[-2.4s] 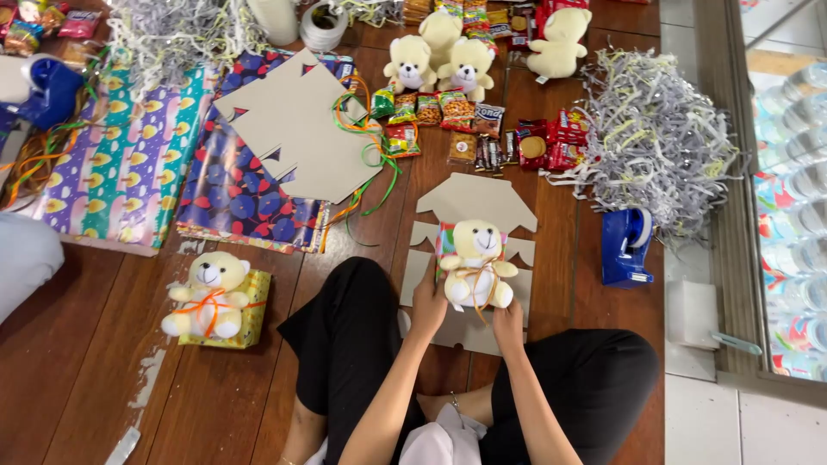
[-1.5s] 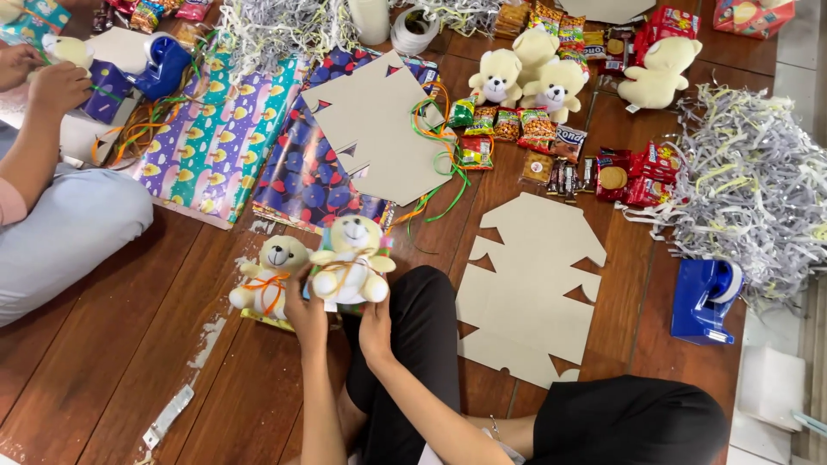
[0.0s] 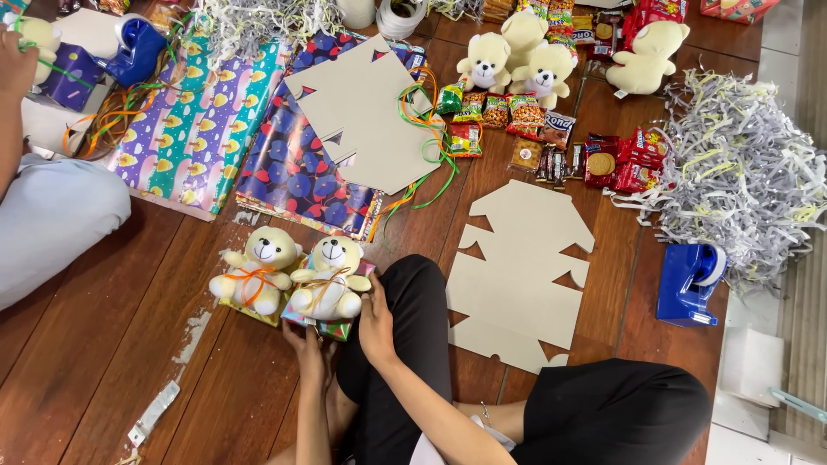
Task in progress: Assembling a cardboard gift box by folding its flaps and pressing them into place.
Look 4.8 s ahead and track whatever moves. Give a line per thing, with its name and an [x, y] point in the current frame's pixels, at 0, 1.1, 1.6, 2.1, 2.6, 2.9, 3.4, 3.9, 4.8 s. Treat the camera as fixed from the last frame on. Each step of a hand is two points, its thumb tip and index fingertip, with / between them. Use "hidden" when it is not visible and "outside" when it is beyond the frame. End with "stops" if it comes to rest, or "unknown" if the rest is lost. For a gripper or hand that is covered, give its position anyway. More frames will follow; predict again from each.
pink and green gift box with brown-ribboned teddy bear: [328, 285] [263, 317] [263, 326] [266, 318] [255, 307] [264, 304] stops
yellow gift box with orange-ribboned teddy bear: [256, 275] [200, 290] [195, 289] [199, 286] [185, 281] [201, 280] stops
die-cut cardboard box template with green floral outside: [519, 274] [519, 274] [519, 274] [519, 274] [519, 274] [519, 274] [519, 274] [533, 275] [534, 260]
left hand: [308, 324]/[285, 313] [241, 343]/[230, 339] [199, 349]/[184, 345] [252, 349]/[220, 340] [231, 323]/[212, 318] [206, 357]/[201, 347] [495, 313]/[502, 286] [480, 352]/[518, 311] [503, 308]/[504, 296]
right hand: [368, 296]/[372, 272] [324, 309]/[325, 284] [324, 313]/[322, 288] [321, 339]/[309, 305] [321, 341]/[306, 315] [324, 332]/[306, 311] [549, 341]/[554, 321] [518, 370]/[522, 316] [539, 319]/[539, 316]

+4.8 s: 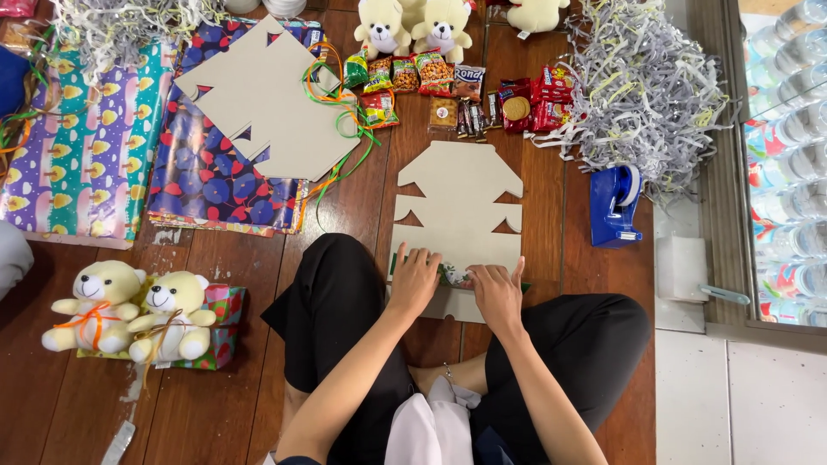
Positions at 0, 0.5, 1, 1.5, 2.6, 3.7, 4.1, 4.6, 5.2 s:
die-cut cardboard box template with green floral outside: [457, 220] [458, 218] [457, 217] [457, 216] [459, 214] [456, 208] [462, 196] [464, 204] [462, 208]
left hand: [437, 273]/[435, 261] [460, 318]/[455, 279] [454, 313]/[453, 277] [441, 297]/[454, 275] [447, 277]/[454, 269] [444, 259]/[449, 260] [455, 230]/[468, 230] [441, 267]/[451, 260] [445, 297]/[457, 265]
right hand: [470, 276]/[470, 273] [466, 264]/[466, 255] [457, 309]/[461, 279] [463, 309]/[460, 279] [484, 281]/[471, 267] [463, 258]/[463, 254] [495, 239]/[481, 229] [479, 270]/[463, 247] [466, 277]/[462, 249]

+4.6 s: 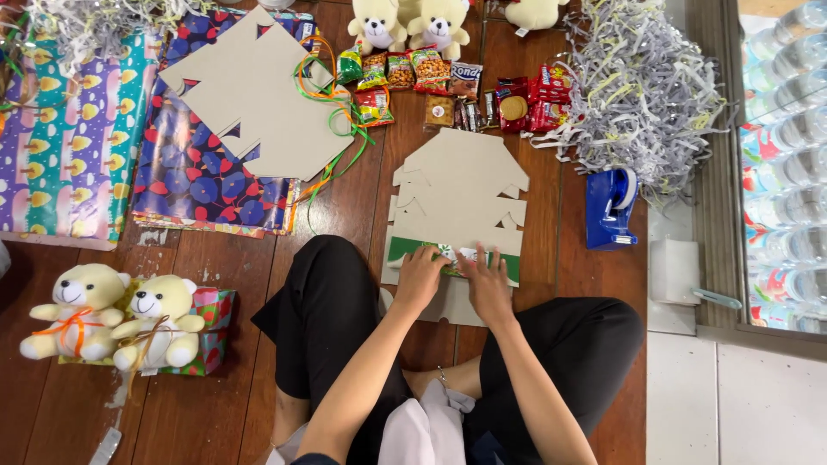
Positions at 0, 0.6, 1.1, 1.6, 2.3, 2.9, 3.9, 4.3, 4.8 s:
left hand: [434, 272]/[445, 265] [438, 302]/[450, 270] [447, 304]/[447, 274] [443, 317]/[447, 275] [452, 308]/[439, 277] [444, 297]/[415, 262] [440, 313]/[444, 276] stops
right hand: [472, 275]/[456, 252] [459, 282]/[455, 254] [453, 298]/[453, 269] [455, 301]/[456, 277] [464, 302]/[458, 279] [477, 297]/[487, 276] [458, 299]/[454, 276] [462, 301]/[455, 279] [464, 293]/[461, 272]

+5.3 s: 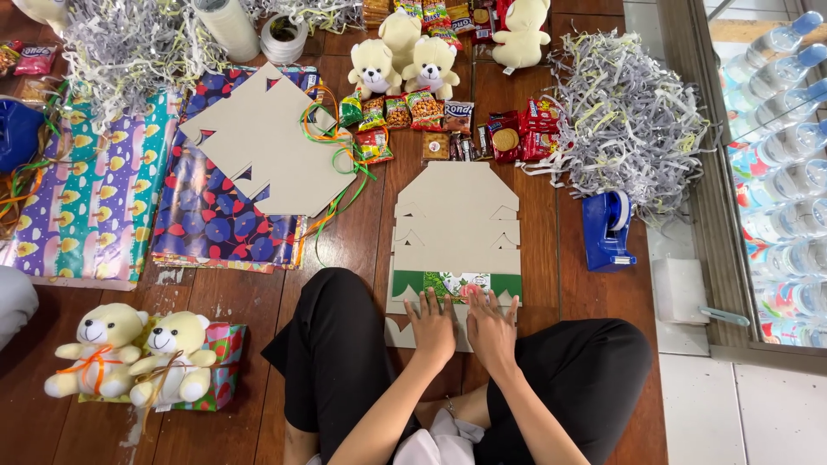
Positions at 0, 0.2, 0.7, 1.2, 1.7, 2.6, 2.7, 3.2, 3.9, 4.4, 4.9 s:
left hand: [456, 324]/[446, 299] [458, 323]/[447, 298] [445, 332]/[451, 298] [460, 330]/[446, 307] [460, 324]/[450, 292] [443, 343]/[446, 311] [442, 342]/[445, 312] [443, 340]/[446, 312] [448, 337]/[444, 306] [449, 334]/[442, 299] [449, 323]/[435, 288]

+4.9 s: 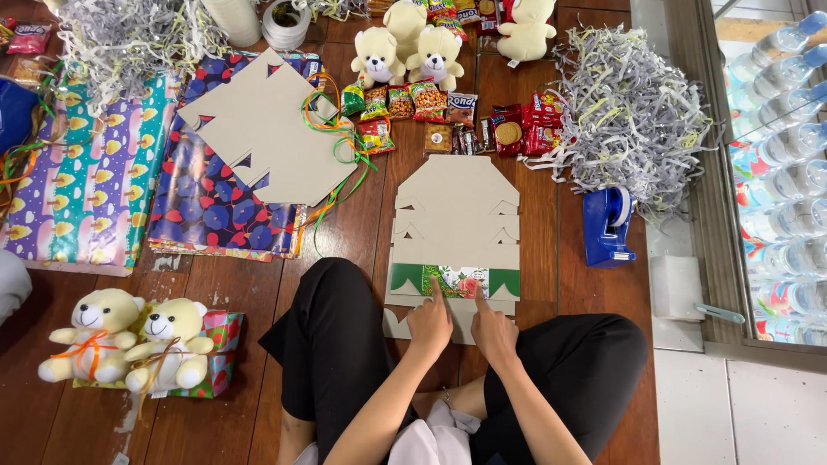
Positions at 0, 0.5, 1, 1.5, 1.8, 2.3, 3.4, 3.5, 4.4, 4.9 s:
left hand: [448, 316]/[435, 281] [434, 302]/[411, 271] [426, 298]/[405, 274] [441, 314]/[434, 290] [440, 303]/[441, 286] [448, 315]/[452, 299] [443, 330]/[452, 302] [442, 329]/[451, 302] [429, 326]/[423, 296] [429, 320]/[422, 293]
right hand: [482, 316]/[478, 290] [490, 315]/[496, 285] [478, 319]/[471, 290] [471, 317]/[456, 296] [470, 319]/[454, 298] [473, 319]/[459, 306] [476, 322]/[461, 303] [478, 325]/[462, 305] [491, 320]/[480, 302] [491, 320]/[481, 303]

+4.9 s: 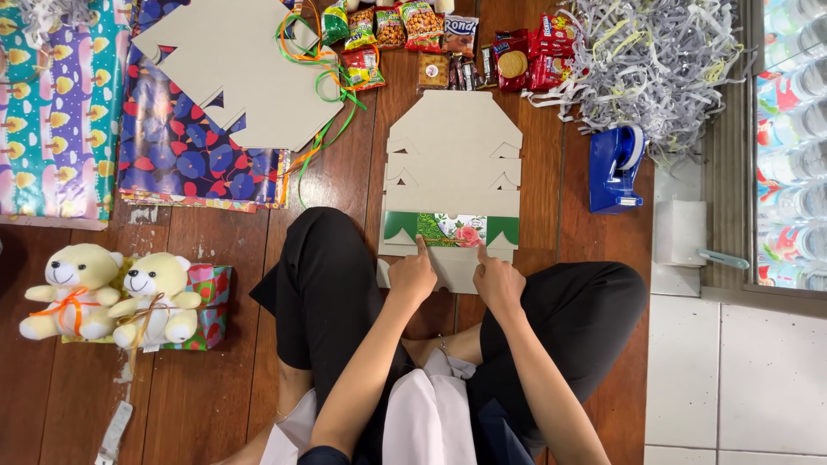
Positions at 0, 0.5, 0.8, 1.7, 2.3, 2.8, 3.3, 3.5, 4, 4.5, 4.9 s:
left hand: [424, 269]/[417, 242] [429, 269]/[417, 244] [442, 281]/[435, 248] [448, 276]/[443, 252] [441, 266]/[437, 245] [431, 259]/[427, 245] [430, 261]/[424, 244] [444, 263]/[444, 242] [444, 270]/[446, 251] [442, 263]/[450, 232] [442, 252]/[447, 228]
right hand: [488, 269]/[478, 252] [474, 271]/[462, 251] [472, 268]/[458, 247] [466, 272]/[451, 251] [482, 269]/[468, 250] [496, 265]/[484, 246] [472, 270]/[459, 252] [472, 270]/[461, 251] [467, 260]/[453, 247] [464, 255]/[460, 230] [459, 256]/[461, 233]

